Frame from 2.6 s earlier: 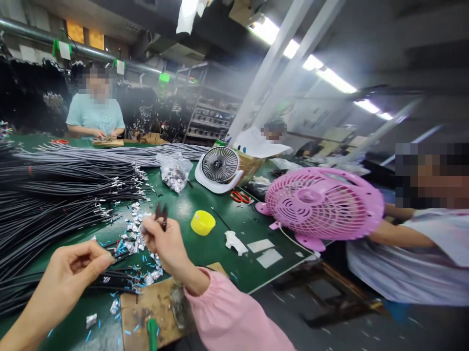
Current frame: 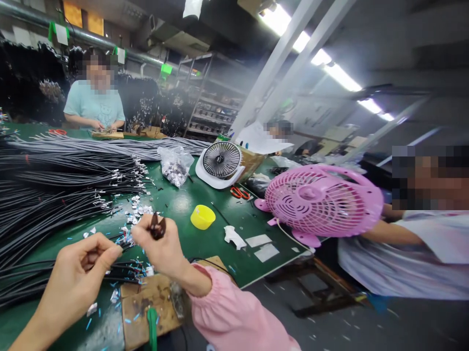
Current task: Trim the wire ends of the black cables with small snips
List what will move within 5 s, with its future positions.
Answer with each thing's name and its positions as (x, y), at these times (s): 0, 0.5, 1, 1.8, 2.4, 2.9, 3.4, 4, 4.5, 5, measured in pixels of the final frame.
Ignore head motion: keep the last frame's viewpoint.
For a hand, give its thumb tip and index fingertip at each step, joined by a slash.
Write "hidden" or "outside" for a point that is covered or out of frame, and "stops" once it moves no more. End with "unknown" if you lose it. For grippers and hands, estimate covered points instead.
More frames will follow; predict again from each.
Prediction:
small black snips: (157, 227) (153, 235) (148, 240) (149, 242) (151, 235) (150, 242) (148, 243) (149, 242) (142, 246) (129, 259)
left hand: (126, 243)/(115, 265) (108, 244)/(108, 254) (115, 248)/(113, 257) (125, 243)/(113, 265) (119, 244)/(114, 258) (117, 247)/(116, 254) (115, 249)/(115, 256) (117, 249)/(113, 261) (117, 241)/(106, 275) (113, 240)/(102, 272)
right hand: (138, 223)/(147, 238) (128, 234)/(129, 233) (123, 238)/(123, 246) (129, 238)/(132, 254) (130, 230)/(135, 247) (123, 239)/(132, 257) (127, 240)/(127, 251) (121, 242)/(130, 254) (121, 249)/(126, 259) (110, 261)/(118, 262)

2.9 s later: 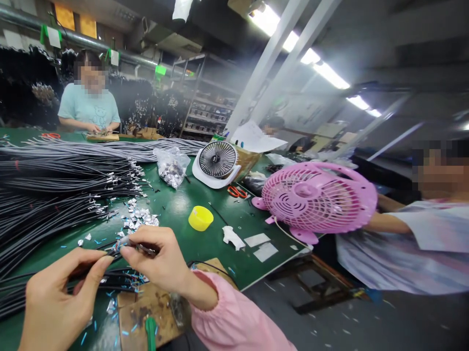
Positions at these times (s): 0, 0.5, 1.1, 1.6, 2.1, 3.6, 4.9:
small black snips: (146, 249) (143, 249) (145, 247) (138, 252) (124, 267) (141, 250) (141, 254)
left hand: (110, 256)/(110, 262) (109, 258)/(109, 265) (110, 258)/(107, 271) (110, 249)/(100, 286) (106, 248)/(96, 282) (111, 261)/(104, 270) (107, 257)/(98, 264)
right hand: (117, 246)/(127, 265) (122, 247)/(122, 259) (115, 250)/(126, 261) (116, 256)/(122, 267) (105, 271)/(112, 271) (110, 256)/(110, 257) (107, 268)/(111, 271)

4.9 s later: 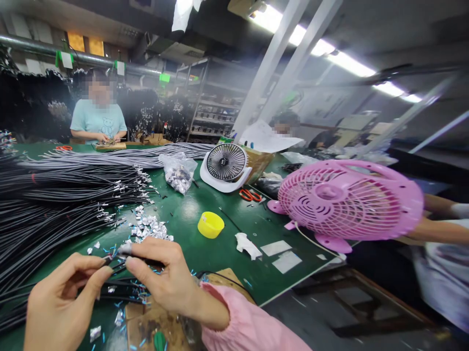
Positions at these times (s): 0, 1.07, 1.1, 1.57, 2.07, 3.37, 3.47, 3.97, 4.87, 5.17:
small black snips: (147, 263) (133, 285) (132, 287) (138, 287) (157, 245) (152, 257) (152, 261) (145, 255) (149, 214) (159, 228)
black cable: (88, 275) (95, 279) (95, 280) (95, 284) (99, 280) (95, 275) (94, 276) (93, 276) (86, 234) (106, 245)
left hand: (112, 266)/(104, 273) (118, 265)/(121, 271) (118, 263)/(121, 272) (126, 269)/(113, 285) (125, 269)/(114, 287) (127, 267)/(120, 273) (128, 267)/(120, 275) (122, 260)/(118, 285) (103, 226)/(103, 229) (122, 232)/(127, 236)
right hand: (113, 278)/(117, 280) (127, 265)/(126, 277) (128, 265)/(127, 277) (122, 270)/(134, 281) (127, 256)/(140, 266) (129, 263)/(139, 274) (129, 264)/(141, 281) (127, 255)/(131, 264) (134, 211)/(128, 217) (136, 228)/(137, 235)

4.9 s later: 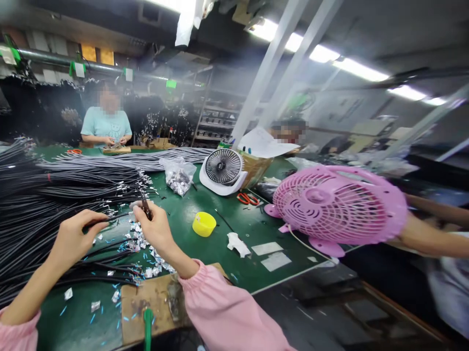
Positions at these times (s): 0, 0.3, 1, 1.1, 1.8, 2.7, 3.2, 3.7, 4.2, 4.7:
small black snips: (147, 210) (154, 220) (150, 238) (150, 240) (149, 243) (145, 245) (146, 246) (147, 246) (151, 243) (146, 232)
black cable: (93, 223) (109, 232) (107, 242) (109, 244) (108, 242) (101, 244) (105, 244) (102, 246) stops
left hand: (107, 217)/(107, 220) (122, 222)/(127, 227) (120, 230)/(128, 230) (120, 231)/(128, 235) (122, 230)/(124, 247) (120, 231)/(116, 243) (121, 231)/(123, 244) (119, 232)/(120, 240) (114, 231)/(117, 239) (111, 231)/(116, 239)
right hand: (133, 206)/(129, 211) (135, 219)/(135, 226) (137, 232)/(124, 228) (136, 234)/(123, 226) (135, 236)/(124, 246) (130, 243)/(117, 230) (127, 247)/(118, 224) (126, 250)/(112, 241) (135, 241)/(120, 237) (132, 233)/(126, 223)

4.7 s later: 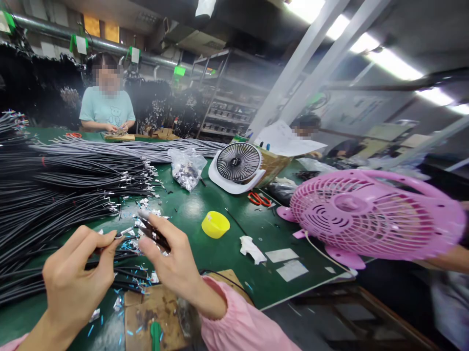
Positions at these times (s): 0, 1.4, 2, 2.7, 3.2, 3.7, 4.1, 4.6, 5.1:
small black snips: (155, 235) (157, 247) (159, 240) (143, 234) (150, 233) (154, 242) stops
black cable: (99, 252) (106, 255) (103, 249) (99, 243) (116, 251) (101, 250) (103, 250) (104, 255) (105, 255)
left hand: (112, 232)/(117, 242) (116, 236)/(123, 244) (124, 235)/(126, 245) (132, 235)/(116, 257) (126, 240)/(126, 256) (121, 235)/(122, 256) (120, 238)/(122, 249) (118, 238)/(122, 245) (121, 239)/(125, 244)
right hand: (138, 235)/(130, 222) (138, 239)/(138, 233) (131, 235)/(131, 224) (123, 228)/(123, 236) (132, 227)/(137, 246) (133, 232)/(128, 240) (133, 235)/(135, 245) (135, 242)/(139, 257) (137, 239)/(142, 256)

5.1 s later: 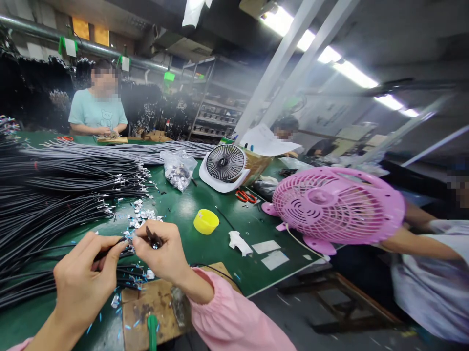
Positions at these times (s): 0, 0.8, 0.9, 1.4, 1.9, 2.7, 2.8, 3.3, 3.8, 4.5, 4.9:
small black snips: (152, 239) (149, 244) (148, 243) (150, 241) (151, 243) (158, 221) (161, 222) (147, 242) (190, 203) (151, 233) (149, 241)
black cable: (103, 253) (92, 251) (92, 252) (94, 250) (88, 252) (104, 254) (104, 253) (94, 255) (89, 260) (90, 251) (86, 248)
left hand: (119, 238)/(122, 243) (119, 239)/(118, 236) (119, 238)/(118, 234) (111, 237)/(111, 235) (110, 229)/(101, 266) (125, 244)/(123, 258) (128, 243)/(126, 261) (115, 242)/(113, 270) (119, 247)/(112, 265) (121, 244)/(110, 255) (120, 240)/(107, 251)
right hand: (134, 238)/(139, 253) (128, 238)/(121, 259) (127, 239)/(121, 260) (123, 238)/(116, 249) (128, 236)/(126, 253) (130, 235)/(143, 247) (132, 235)/(143, 246) (126, 236)/(138, 249) (156, 203)/(165, 223) (123, 234)/(121, 241) (124, 238)/(118, 254)

